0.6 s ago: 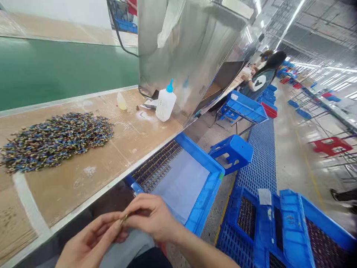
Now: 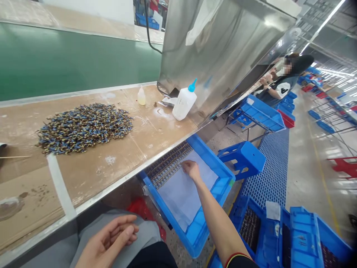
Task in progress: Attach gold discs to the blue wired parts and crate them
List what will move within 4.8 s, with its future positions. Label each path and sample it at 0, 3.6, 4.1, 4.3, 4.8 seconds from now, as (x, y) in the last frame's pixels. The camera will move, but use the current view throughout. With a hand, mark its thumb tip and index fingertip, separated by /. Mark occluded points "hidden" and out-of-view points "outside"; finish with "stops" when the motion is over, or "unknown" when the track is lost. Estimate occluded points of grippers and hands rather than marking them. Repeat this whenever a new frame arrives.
blue wired part: hidden hidden hidden (91, 175) (80, 185)
right hand: (180, 163)/(182, 163) (87, 169)/(82, 170) (96, 170)/(86, 175) (97, 170)/(91, 178) (89, 181)/(85, 181)

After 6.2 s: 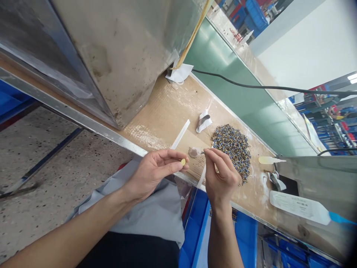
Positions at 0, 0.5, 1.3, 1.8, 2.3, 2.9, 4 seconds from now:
gold disc: (183, 162) (184, 161) (185, 164) (197, 175) (197, 176) (199, 178) (203, 192)
blue wired part: (202, 153) (204, 152) (214, 156) (203, 176) (201, 177) (200, 181) (204, 200)
left hand: (186, 164)/(187, 158) (187, 166)/(187, 159) (188, 166)/(188, 160) (202, 177)/(201, 171) (201, 177)/(202, 171) (205, 183)/(202, 175) (201, 192)/(206, 181)
right hand: (210, 155)/(203, 151) (212, 155)/(207, 149) (218, 159)/(217, 155) (208, 178)/(209, 176) (207, 180)/(208, 177) (202, 190)/(206, 188) (209, 195)/(210, 192)

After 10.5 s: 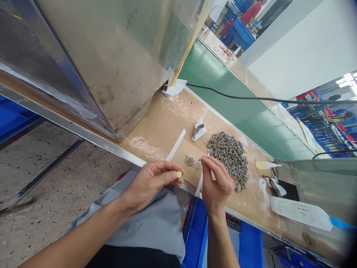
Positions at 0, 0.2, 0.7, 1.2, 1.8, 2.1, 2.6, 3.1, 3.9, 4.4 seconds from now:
gold disc: (180, 174) (180, 174) (179, 174) (190, 183) (191, 186) (193, 188) (195, 190) (193, 191) (202, 208) hidden
blue wired part: (199, 160) (202, 159) (203, 157) (197, 184) (196, 186) (197, 189) (196, 194) (193, 197) (202, 212) hidden
left hand: (182, 173)/(181, 170) (181, 175)/(182, 169) (182, 174)/(182, 170) (192, 184)/(191, 179) (195, 188)/(195, 181) (196, 188)/(198, 182) (201, 195)/(200, 190) (192, 195)/(195, 183) (200, 207)/(193, 191) (212, 227)/(202, 211)
right hand: (206, 163)/(203, 159) (208, 162)/(205, 158) (210, 160)/(206, 156) (202, 187)/(202, 186) (200, 189)/(201, 188) (202, 193)/(204, 192) (194, 206)/(196, 207) (195, 213)/(201, 212) (210, 214)/(212, 210) (241, 235)/(237, 230)

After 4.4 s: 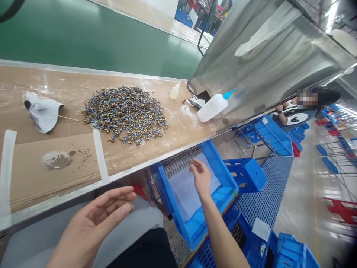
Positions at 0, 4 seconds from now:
right hand: (191, 164)/(190, 161) (92, 161)/(92, 158)

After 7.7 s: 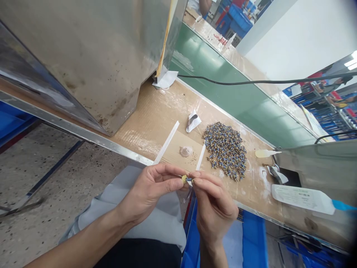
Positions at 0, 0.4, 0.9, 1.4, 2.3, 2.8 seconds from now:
gold disc: (184, 179) (186, 181) (188, 182) (187, 186) hidden hidden
blue wired part: (190, 180) (190, 182) (189, 186) (188, 192) hidden hidden
left hand: (187, 181)/(188, 174) (192, 185)/(193, 180) (191, 185)/(188, 176) (187, 187)/(185, 173) (208, 202)/(200, 185) (215, 214)/(206, 201)
right hand: (194, 183)/(195, 183) (193, 191)/(194, 191) (189, 198)/(188, 200) (197, 195)/(200, 187) (215, 212)/(213, 210) (243, 223)/(240, 223)

